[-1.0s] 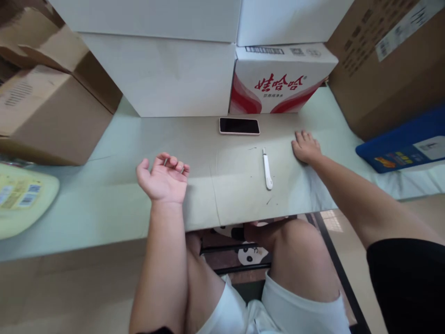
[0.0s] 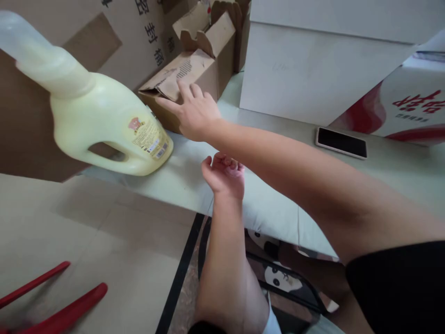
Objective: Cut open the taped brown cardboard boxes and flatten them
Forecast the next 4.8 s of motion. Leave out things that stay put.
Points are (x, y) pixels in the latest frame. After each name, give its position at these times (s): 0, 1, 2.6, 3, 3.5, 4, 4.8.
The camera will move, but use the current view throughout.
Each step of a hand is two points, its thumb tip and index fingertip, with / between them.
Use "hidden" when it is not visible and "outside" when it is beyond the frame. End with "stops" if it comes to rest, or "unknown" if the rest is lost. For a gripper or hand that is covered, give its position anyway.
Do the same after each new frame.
taped brown cardboard box: (182, 85) (331, 184) (336, 149) (319, 167) (288, 182) (282, 185) (323, 195)
white utility knife: (376, 200) (376, 200) (376, 200) (376, 200) (376, 200) (371, 196) outside
left hand: (210, 156)/(219, 160) (280, 149)/(280, 151) unknown
right hand: (166, 113)/(170, 105) (397, 205)/(418, 191) (393, 221)/(402, 188) (436, 210)/(404, 193) (420, 228)/(394, 211) (364, 206)/(366, 191) outside

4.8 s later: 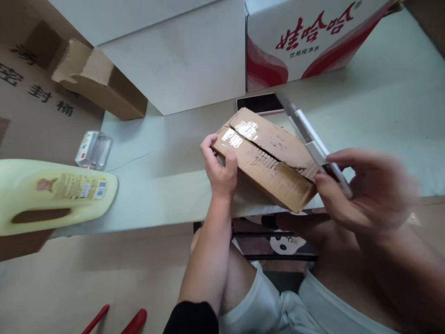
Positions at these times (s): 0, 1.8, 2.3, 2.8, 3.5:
taped brown cardboard box: (268, 162) hidden (254, 162) (250, 171) (253, 147)
white utility knife: (316, 148) (303, 134) hidden hidden hidden
right hand: (314, 175)/(321, 159) (297, 151)/(292, 144) (294, 151)/(284, 154) (299, 150)/(296, 141) (299, 162)/(281, 153)

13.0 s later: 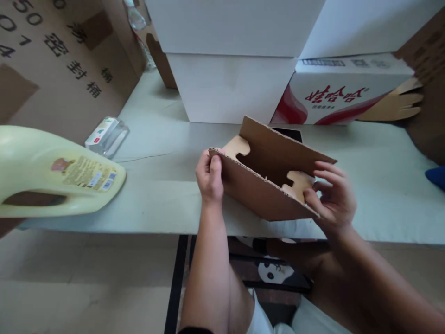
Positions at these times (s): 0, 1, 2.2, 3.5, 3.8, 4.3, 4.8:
taped brown cardboard box: (271, 174) (322, 172) (355, 167) (341, 175) (346, 173) (355, 175) (349, 175)
white utility knife: (311, 168) (311, 168) (311, 168) (358, 212) (364, 212) (407, 216) (367, 172)
left hand: (216, 155)/(225, 159) (222, 156)/(227, 147) (243, 155)/(234, 145) (245, 156)/(239, 148) (243, 157)/(238, 148) (247, 157)/(239, 148) (247, 158)/(237, 149)
right hand: (304, 189)/(313, 171) (326, 199)/(330, 174) (322, 205)/(310, 198) (352, 229)/(349, 218) (343, 230)/(337, 221) (364, 231)/(351, 225) (342, 185)/(337, 181)

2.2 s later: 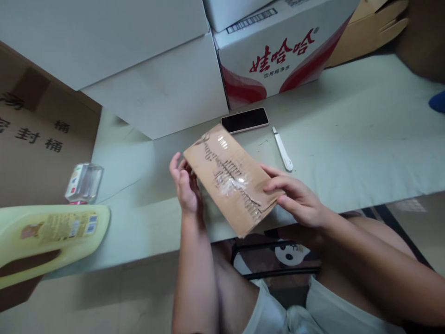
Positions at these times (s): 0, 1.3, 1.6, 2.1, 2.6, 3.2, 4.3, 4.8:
taped brown cardboard box: (233, 180) (233, 182) (235, 180) (235, 179) (236, 180) (236, 185) (213, 207) (220, 212)
white utility knife: (282, 150) (280, 216) (284, 216) (305, 225) (315, 147) (294, 152) stops
right hand: (273, 201)/(262, 194) (296, 227)/(279, 222) (289, 230)/(274, 224) (301, 231)/(286, 227) (304, 164)/(299, 161) (287, 188)/(276, 167) (267, 200)/(261, 196) (274, 226)/(254, 183)

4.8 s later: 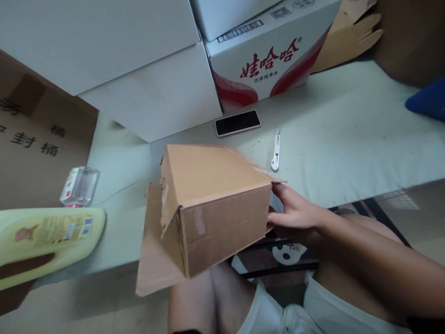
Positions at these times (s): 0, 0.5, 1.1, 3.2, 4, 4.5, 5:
taped brown cardboard box: (212, 209) (233, 188) (230, 165) (248, 199) (232, 162) (283, 90) outside
right hand: (263, 220)/(245, 181) (262, 218)/(253, 181) (268, 181)/(269, 170) (278, 157)/(275, 157) (277, 177)/(275, 178) unknown

